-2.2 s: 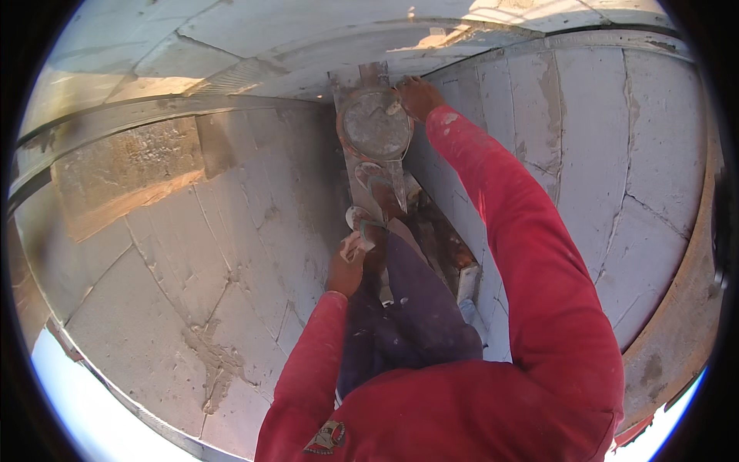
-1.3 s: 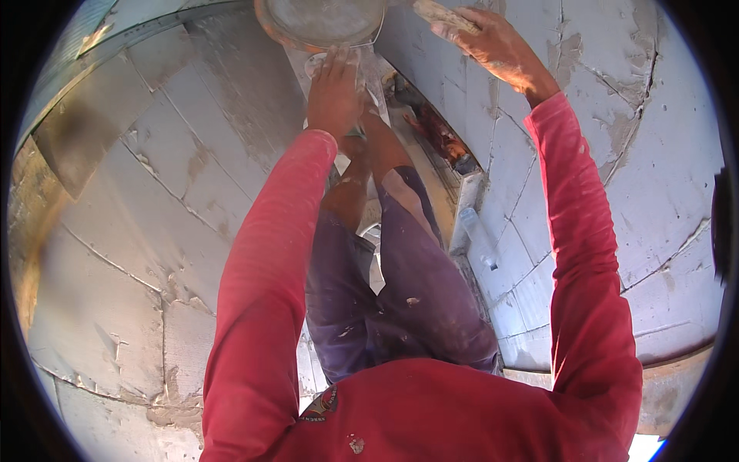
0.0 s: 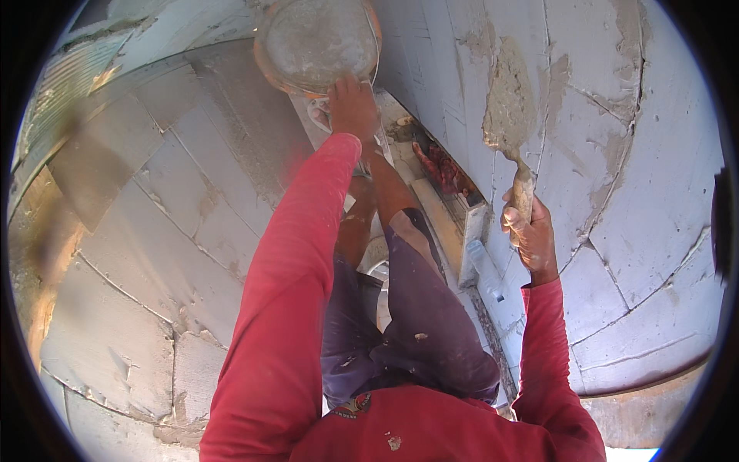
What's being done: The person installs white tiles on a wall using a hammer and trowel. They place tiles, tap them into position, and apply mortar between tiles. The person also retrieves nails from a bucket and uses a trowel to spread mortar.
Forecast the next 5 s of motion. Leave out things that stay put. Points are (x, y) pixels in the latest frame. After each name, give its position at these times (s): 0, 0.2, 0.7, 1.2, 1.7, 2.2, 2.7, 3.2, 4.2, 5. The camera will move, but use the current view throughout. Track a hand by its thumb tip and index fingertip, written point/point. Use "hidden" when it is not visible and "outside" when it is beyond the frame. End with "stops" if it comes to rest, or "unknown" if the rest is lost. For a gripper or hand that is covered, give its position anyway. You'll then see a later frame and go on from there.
orange mortar bucket: (318, 46) (318, 32) (186, 154) hidden hidden hidden hidden hidden hidden hidden
mortar trowel with wooden handle: (512, 129) (510, 136) (554, 161) hidden hidden hidden hidden hidden hidden hidden
left hand: (371, 104)/(363, 86) (382, 95)/(363, 80) (345, 81)/(329, 101) unknown
right hand: (504, 209)/(503, 198) (497, 216)/(496, 200) (524, 244)/(527, 241) unknown

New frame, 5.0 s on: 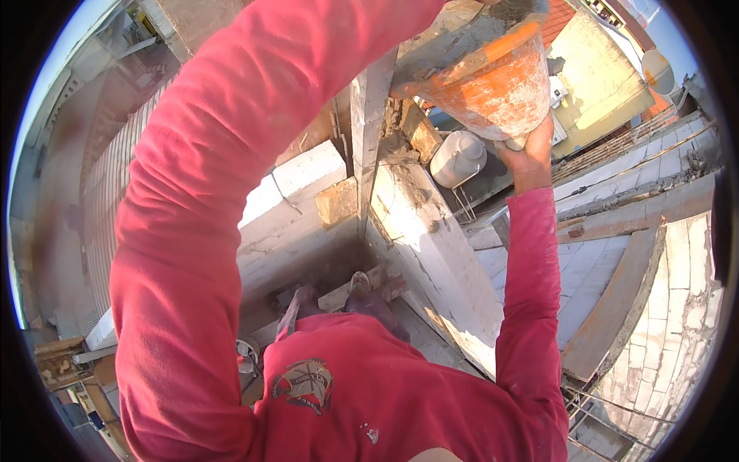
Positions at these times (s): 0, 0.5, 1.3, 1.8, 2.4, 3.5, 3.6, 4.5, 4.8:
orange mortar bucket: (479, 72) (474, 57) (470, 63) (472, 58) (469, 60) (476, 63) (462, 50) (522, 219) (416, 324)
mortar trowel with wooden handle: (543, 92) (539, 65) (541, 62) (544, 53) (544, 46) (550, 43) (540, 26) hidden hidden
right hand: (542, 93)/(517, 77) (536, 81)/(510, 65) (535, 76)/(513, 59) (538, 75)/(516, 58) (540, 72)/(516, 56) (547, 70)/(525, 56) (540, 62)/(516, 50) (532, 229)/(514, 216) (489, 277)/(490, 271)

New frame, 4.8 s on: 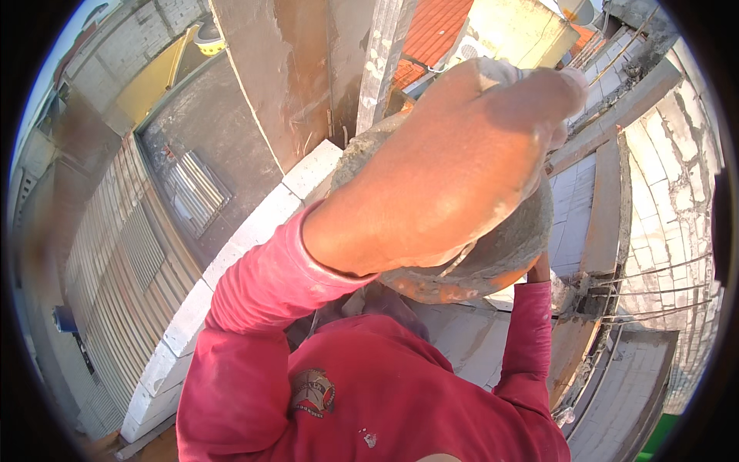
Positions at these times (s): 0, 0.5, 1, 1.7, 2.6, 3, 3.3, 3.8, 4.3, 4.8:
orange mortar bucket: (479, 243) (304, 300) (280, 310) (332, 296) (396, 307) (380, 297) (353, 306) (327, 310) (316, 313) (337, 288)
mortar trowel with wooden handle: hidden (430, 149) (409, 119) (461, 211) (434, 287) (426, 282) (413, 254) (343, 293) (334, 327) (414, 232)
left hand: (570, 108)/(552, 131) (329, 286)/(326, 297) (300, 305)/(297, 319) (345, 317)/(334, 316) (354, 330)/(336, 295) (350, 292)/(338, 294) (327, 305)/(317, 311) (313, 332)/(317, 325) (297, 334)/(301, 329) (317, 310)/(318, 300)
right hand: (506, 207)/(503, 206) (456, 175)/(463, 164) (436, 131)/(443, 129) (442, 274)/(449, 262) (410, 307)/(403, 305) (401, 302)/(394, 300) (397, 293)/(395, 291) (370, 304)/(371, 290) (356, 337)/(360, 325) (458, 262)/(453, 272)

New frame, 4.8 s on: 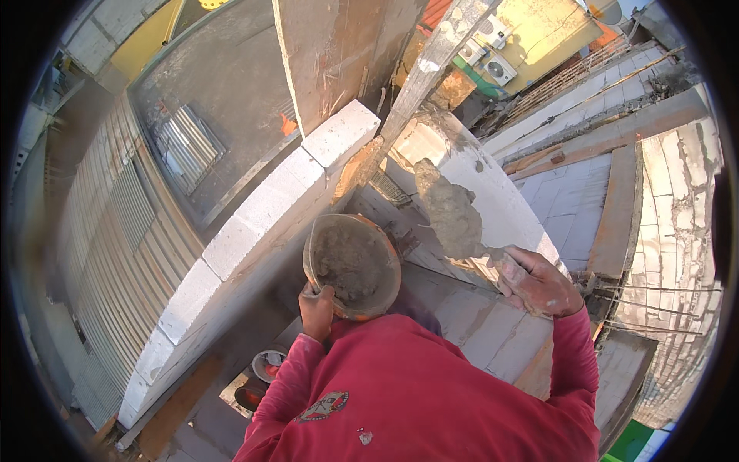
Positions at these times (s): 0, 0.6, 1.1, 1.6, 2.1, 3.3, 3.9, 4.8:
orange mortar bucket: (352, 266) (366, 246) (373, 248) (363, 252) (343, 265) (361, 251) (346, 262) (399, 238)
mortar trowel with wooden handle: (460, 222) (503, 83) (424, 232) (373, 269) (388, 174) (377, 268) (407, 106) (405, 267)
left hand: (330, 289)/(331, 278) (347, 264)/(340, 273) (365, 255)/(361, 240) (334, 266)/(330, 259) (314, 291)/(305, 285) (333, 272)/(328, 255) (320, 289)/(312, 277) (382, 247)/(381, 222)
right hand: (506, 262)/(494, 269) (513, 150)/(520, 121) (445, 259)/(449, 242) (403, 288)/(400, 270) (447, 171)/(438, 190) (413, 286)/(408, 266) (462, 125)/(459, 127) (430, 291)/(432, 267)

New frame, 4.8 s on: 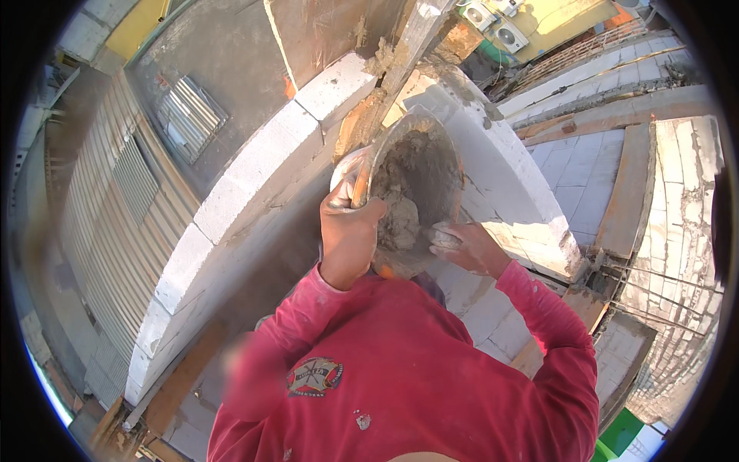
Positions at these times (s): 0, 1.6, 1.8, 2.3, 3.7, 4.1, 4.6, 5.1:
orange mortar bucket: (398, 194) (375, 196) (379, 185) (377, 173) (383, 193) (396, 184) (378, 209) (375, 208)
mortar trowel with wooden handle: (406, 226) (458, 178) (438, 158) (378, 207) (464, 73) (461, 59) (469, 52) (505, 172)
left hand: (380, 203)/(379, 176) (375, 204)/(372, 185) (381, 204)/(381, 190) (340, 192)/(337, 170) (346, 205)/(340, 195) (359, 195)/(352, 187) (342, 215)/(336, 208) (341, 213)/(336, 201)
right hand: (433, 253)/(435, 228) (511, 216)/(506, 197) (469, 197)/(464, 183) (415, 242)/(412, 218) (505, 124)/(499, 107) (489, 121)/(488, 99) (488, 105)/(490, 79) (514, 238)/(521, 209)

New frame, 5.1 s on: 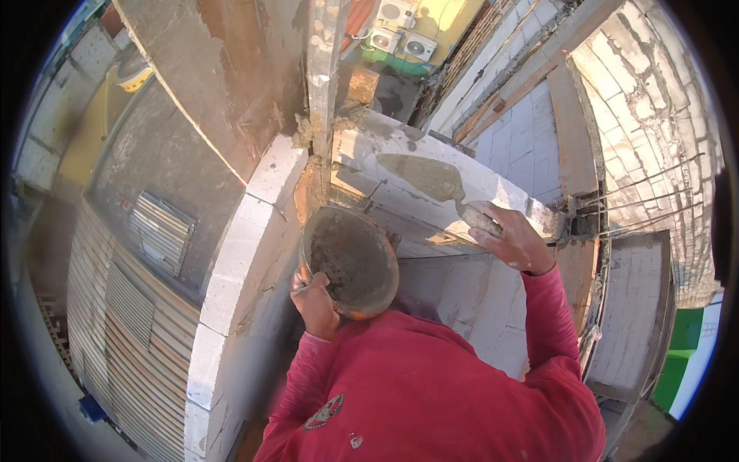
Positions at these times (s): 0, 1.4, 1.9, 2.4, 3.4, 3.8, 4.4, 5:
orange mortar bucket: (350, 262) (378, 231) (358, 243) (365, 234) (406, 218) (379, 221) (396, 216) (376, 219)
mortar trowel with wooden handle: (436, 185) (375, 257) (397, 117) (418, 83) (416, 223) (394, 229) (392, 250) (408, 161)
left hand: (323, 278)/(315, 269) (340, 246)/(334, 226) (324, 264)/(314, 255) (336, 254)/(327, 246) (380, 225)/(372, 202) (350, 229)/(345, 213) (369, 236)/(374, 219) (341, 238)/(330, 226)
right hand: (469, 234)/(465, 208) (416, 279)/(398, 283) (448, 153)/(424, 153) (443, 153)/(441, 129) (438, 243)/(440, 238) (419, 248)/(421, 243) (419, 266)/(408, 269) (477, 192)/(451, 193)

